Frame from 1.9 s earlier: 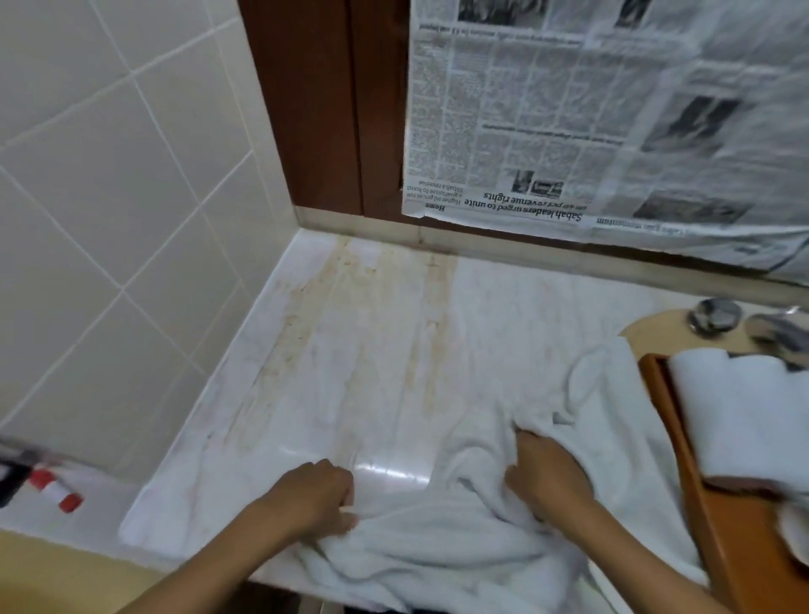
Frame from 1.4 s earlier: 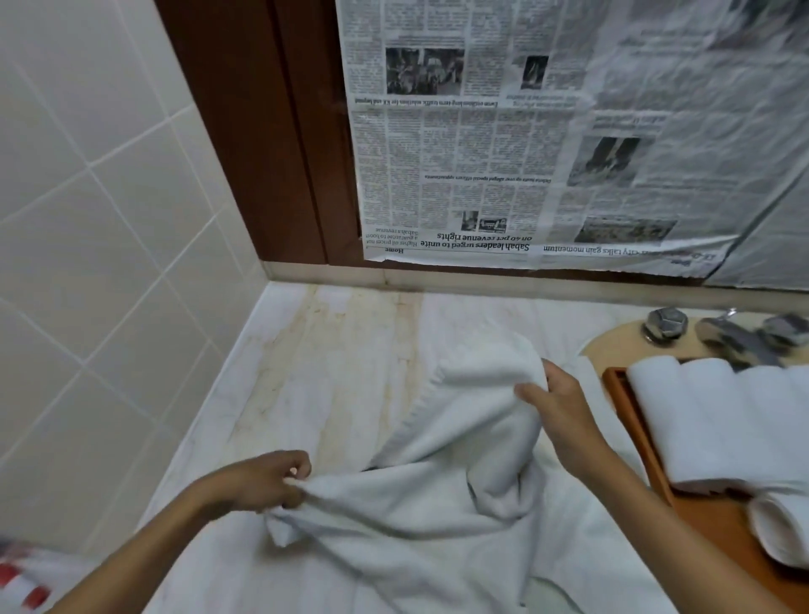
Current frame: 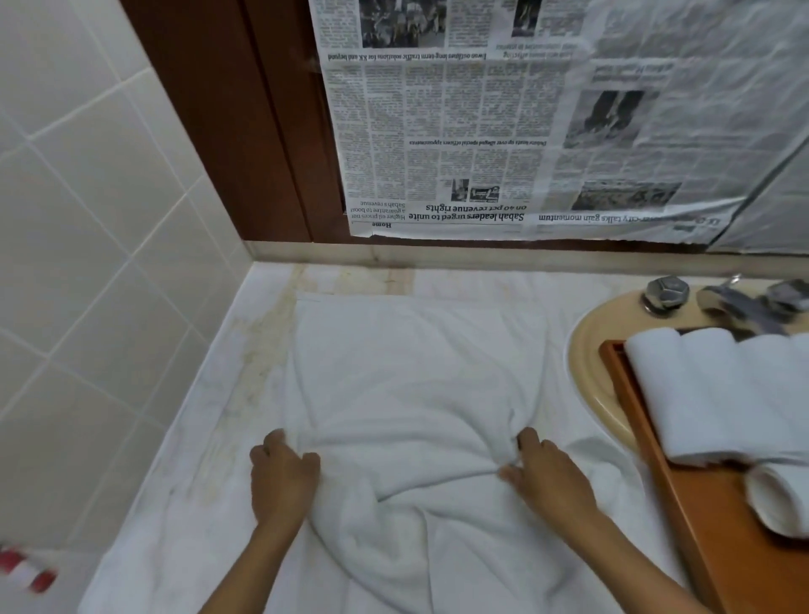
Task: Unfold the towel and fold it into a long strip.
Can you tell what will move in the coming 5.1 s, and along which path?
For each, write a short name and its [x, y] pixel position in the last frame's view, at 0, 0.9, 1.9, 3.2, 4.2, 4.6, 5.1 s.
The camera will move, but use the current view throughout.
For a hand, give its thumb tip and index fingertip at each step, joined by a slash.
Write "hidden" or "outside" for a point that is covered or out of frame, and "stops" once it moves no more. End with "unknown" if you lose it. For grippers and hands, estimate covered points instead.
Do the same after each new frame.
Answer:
white towel: [436, 468] [425, 488] [388, 551] [401, 424] [406, 414] [401, 402] [410, 391]
left hand: [308, 456]/[276, 433] [364, 511]/[342, 463] [273, 435]/[253, 428] [336, 363]/[323, 340] [334, 362]/[322, 343] [338, 349]/[326, 330] [340, 327]/[327, 309]
right hand: [501, 460]/[517, 445] [512, 513]/[541, 497] [531, 478]/[543, 498] [489, 363]/[508, 344] [513, 344]/[527, 310] [477, 355]/[504, 331] [521, 319]/[559, 298]

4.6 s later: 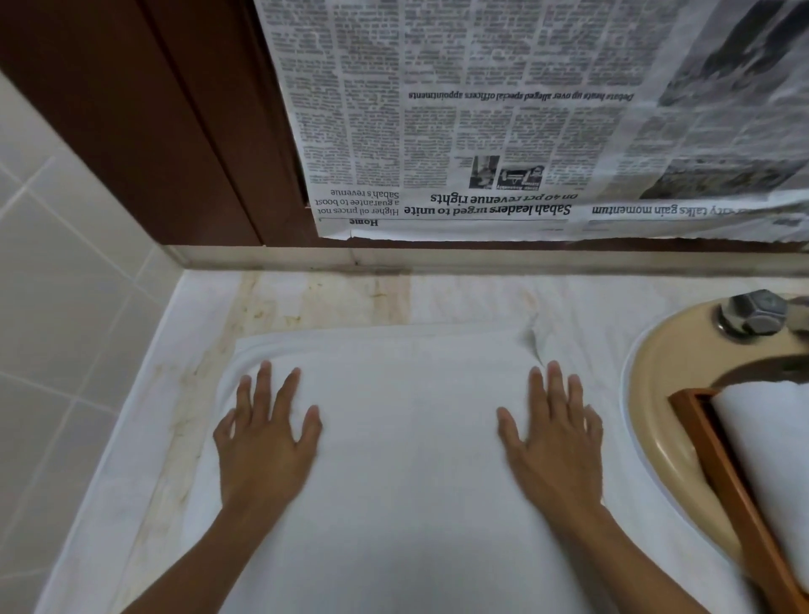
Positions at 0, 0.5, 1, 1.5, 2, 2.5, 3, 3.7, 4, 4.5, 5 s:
white towel: [404, 487] [414, 463] [414, 452] [414, 461] [402, 493] [417, 530] [398, 544] [398, 556] [419, 568] [416, 486] [427, 536]
left hand: [310, 411]/[291, 374] [311, 375]/[291, 342] [312, 363]/[293, 333] [306, 355]/[289, 324] [355, 440]/[340, 397] [316, 527]/[296, 471] [311, 521]/[289, 464] [315, 508]/[292, 453] outside/[259, 555] [306, 427]/[278, 392] outside/[304, 554]
right hand: [507, 412]/[539, 371] [560, 350]/[611, 320] [526, 345]/[558, 318] [510, 341]/[541, 310] [453, 475]/[489, 428] [540, 482]/[573, 423] [466, 561]/[502, 494] [477, 554]/[504, 485] [553, 598]/[586, 528] [525, 422]/[552, 380] [552, 570]/[581, 504]

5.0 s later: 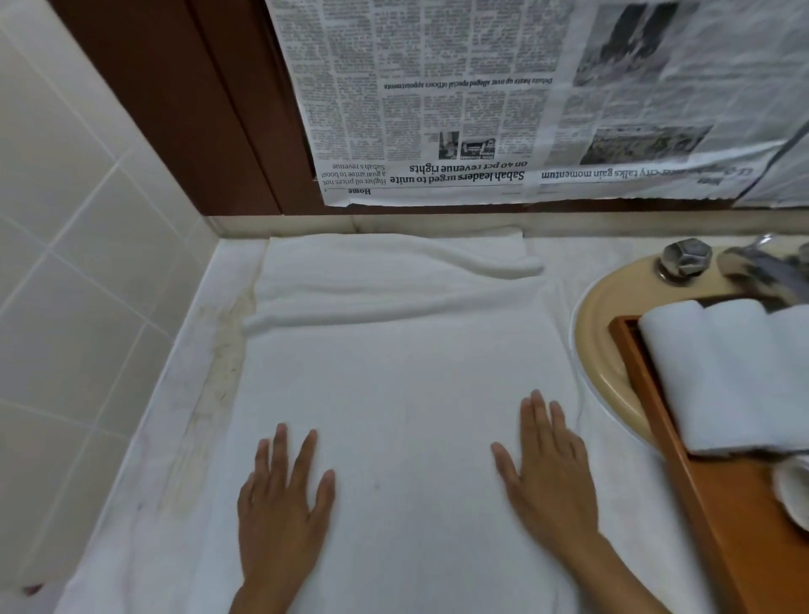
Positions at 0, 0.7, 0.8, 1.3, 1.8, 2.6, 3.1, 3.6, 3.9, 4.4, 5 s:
white towel: [404, 424] [416, 437] [414, 435] [417, 443] [407, 435] [395, 472] [398, 466] [402, 454] [399, 464] [394, 477] [391, 507]
left hand: [327, 478]/[312, 437] [328, 477]/[312, 436] [328, 476]/[312, 435] [308, 534]/[294, 491] [326, 497]/[310, 446] outside/[200, 594] [208, 592]/outside [217, 523]/[207, 563] [198, 547]/[197, 548] outside [316, 585]/[315, 613]
right hand: [500, 447]/[530, 406] [558, 489]/[596, 454] [557, 480]/[604, 462] [530, 528]/[550, 479] [521, 507]/[552, 464] outside [624, 590]/outside [625, 535]/[629, 564] [640, 576]/outside outside [525, 599]/[516, 605]

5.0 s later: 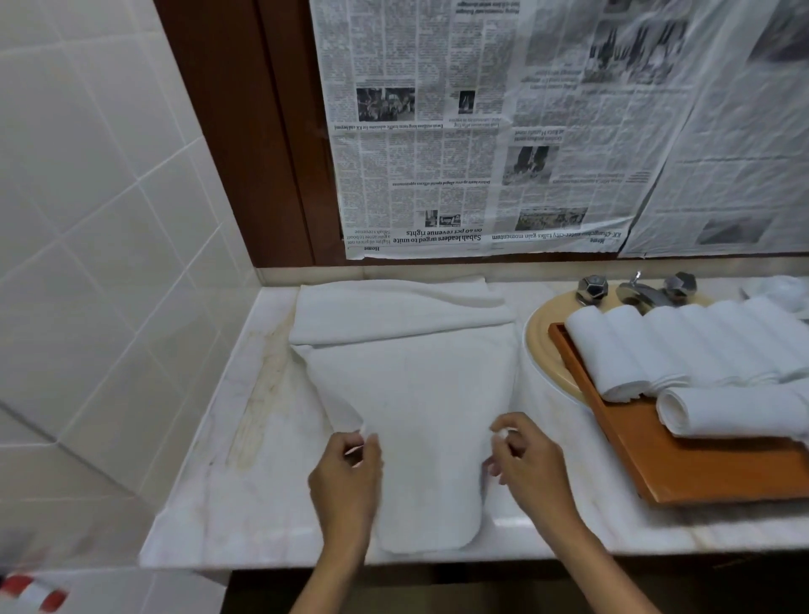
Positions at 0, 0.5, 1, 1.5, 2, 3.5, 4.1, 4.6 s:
white towel: [415, 386] [434, 336] [420, 324] [406, 332] [401, 331] [376, 376] [410, 399] [405, 375]
left hand: [371, 436]/[372, 448] [449, 355]/[447, 359] [427, 355]/[432, 353] [398, 357]/[406, 362] [414, 380]/[399, 380] [238, 293]/[240, 300] [262, 282]/[266, 290] [240, 280]/[246, 289]
right hand: [495, 439]/[489, 435] [455, 359]/[449, 358] [423, 352]/[431, 344] [406, 363]/[416, 360] [395, 377]/[403, 376] [474, 392]/[516, 388] [506, 437]/[536, 431] [528, 370]/[544, 385]

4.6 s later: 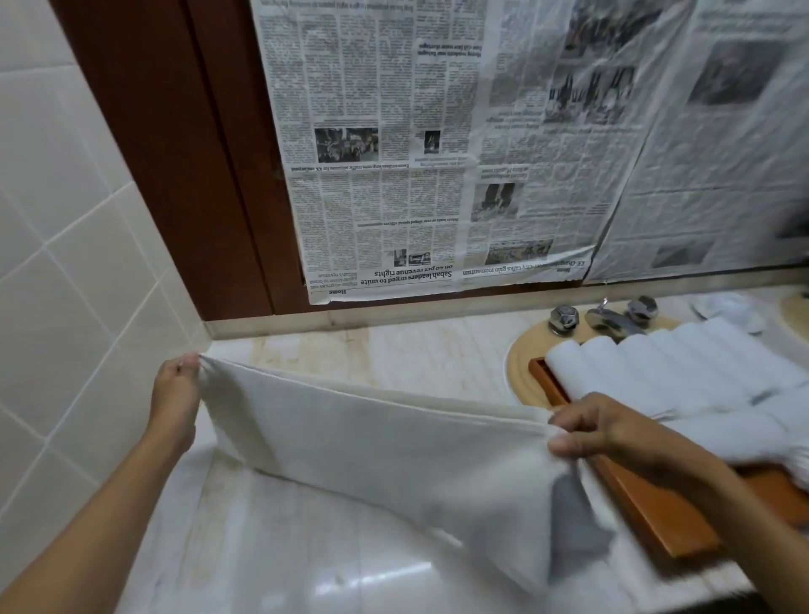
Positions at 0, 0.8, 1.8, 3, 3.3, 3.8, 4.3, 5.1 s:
white towel: [398, 456] [365, 503] [372, 416] [373, 443] [364, 445] [364, 447] [370, 444] [370, 449]
left hand: [189, 352]/[197, 358] [213, 369]/[208, 393] [331, 378]/[318, 368] [357, 408]/[346, 390] [357, 398]/[347, 381] stops
right hand: [543, 446]/[564, 464] [506, 423]/[526, 432] [464, 383]/[475, 397] [471, 417]/[499, 431] [480, 493]/[496, 504] [483, 499]/[483, 510] [511, 485]/[557, 502] [555, 495]/[571, 494]

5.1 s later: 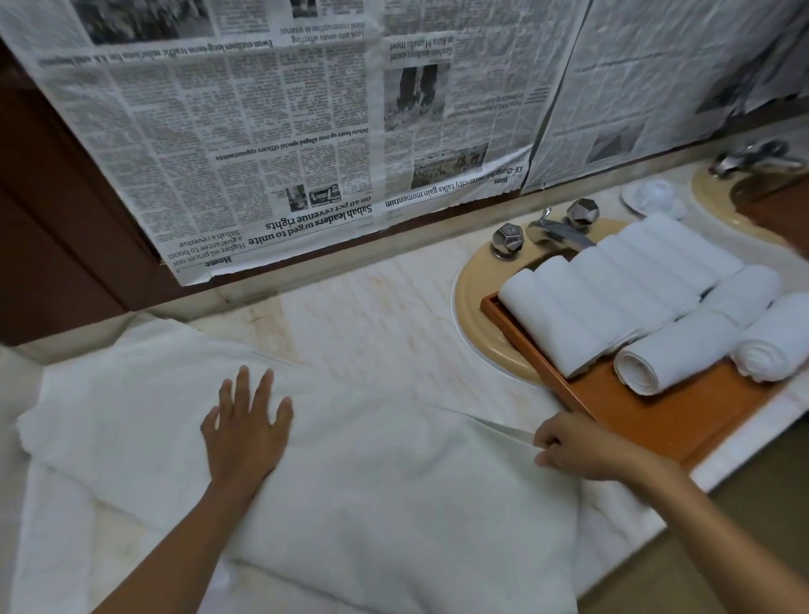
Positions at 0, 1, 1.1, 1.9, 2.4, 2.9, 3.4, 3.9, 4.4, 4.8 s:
white towel: [316, 468] [315, 461] [312, 457] [316, 459] [325, 460] [328, 494] [328, 569] [313, 589] [276, 521] [270, 491]
left hand: [283, 401]/[265, 375] [274, 390]/[252, 368] [276, 389]/[255, 367] [285, 396]/[262, 375] [356, 471]/[338, 432] [370, 520]/[353, 474] outside/[398, 601] [271, 612]/[246, 553] [226, 489]/[195, 457] [236, 467]/[206, 440]
right hand: [538, 459]/[558, 459] [467, 478]/[477, 440] [470, 480]/[479, 446] [492, 468]/[506, 436] [494, 467]/[498, 428] [508, 522]/[520, 494] outside/[452, 584] [389, 595]/[385, 545] [269, 471]/[274, 435] [243, 418]/[236, 379]

